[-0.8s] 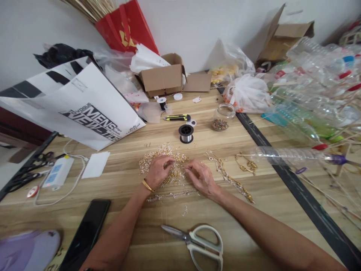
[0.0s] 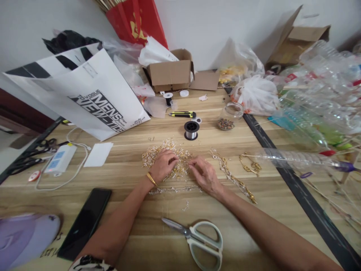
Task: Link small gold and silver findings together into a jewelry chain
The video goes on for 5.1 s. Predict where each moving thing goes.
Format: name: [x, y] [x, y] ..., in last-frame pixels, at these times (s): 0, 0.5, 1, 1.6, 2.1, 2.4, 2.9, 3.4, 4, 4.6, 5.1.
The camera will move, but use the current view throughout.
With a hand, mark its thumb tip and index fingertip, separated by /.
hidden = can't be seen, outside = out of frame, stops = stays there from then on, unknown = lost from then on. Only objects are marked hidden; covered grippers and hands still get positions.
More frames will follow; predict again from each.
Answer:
left hand: [179, 160]/[178, 163] [176, 160]/[177, 162] [174, 157]/[175, 156] [177, 168]/[177, 169] [179, 165]/[178, 168] [176, 161]/[176, 163] [177, 165]/[177, 167] [180, 165]/[179, 167] [179, 166]/[180, 168] [178, 164]/[180, 166] [182, 173]/[181, 176]

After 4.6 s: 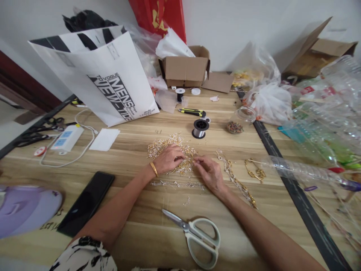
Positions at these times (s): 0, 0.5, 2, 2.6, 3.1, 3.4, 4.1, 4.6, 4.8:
left hand: [184, 160]/[185, 161] [187, 169]/[185, 171] [175, 158]/[175, 161] [176, 159]/[176, 162] [176, 160]/[174, 163] [178, 160]/[176, 163] [187, 158]/[186, 160] [194, 160]/[191, 164] [195, 161]/[192, 165]

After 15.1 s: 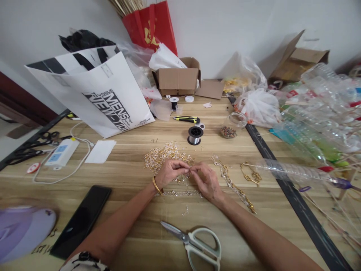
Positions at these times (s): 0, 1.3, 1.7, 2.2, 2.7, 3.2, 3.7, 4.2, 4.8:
left hand: [191, 172]/[190, 169] [190, 171]/[190, 171] [189, 170]/[190, 171] [189, 171]/[188, 171] [189, 170]/[186, 169] [190, 171]/[187, 169] [188, 172]/[187, 170] [166, 159]/[168, 158] [170, 166]/[170, 168]

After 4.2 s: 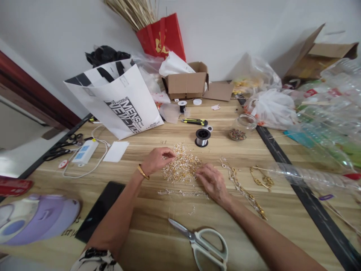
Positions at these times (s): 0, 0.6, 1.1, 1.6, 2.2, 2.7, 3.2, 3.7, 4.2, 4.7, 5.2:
left hand: [174, 159]/[176, 158] [177, 166]/[178, 169] [174, 167]/[176, 168] [169, 163]/[172, 167] [179, 169]/[180, 171] [177, 163]/[177, 167] [177, 163]/[181, 164] [182, 164]/[182, 166] [185, 166]/[184, 168] [186, 165]/[186, 166] [190, 168]/[188, 168]

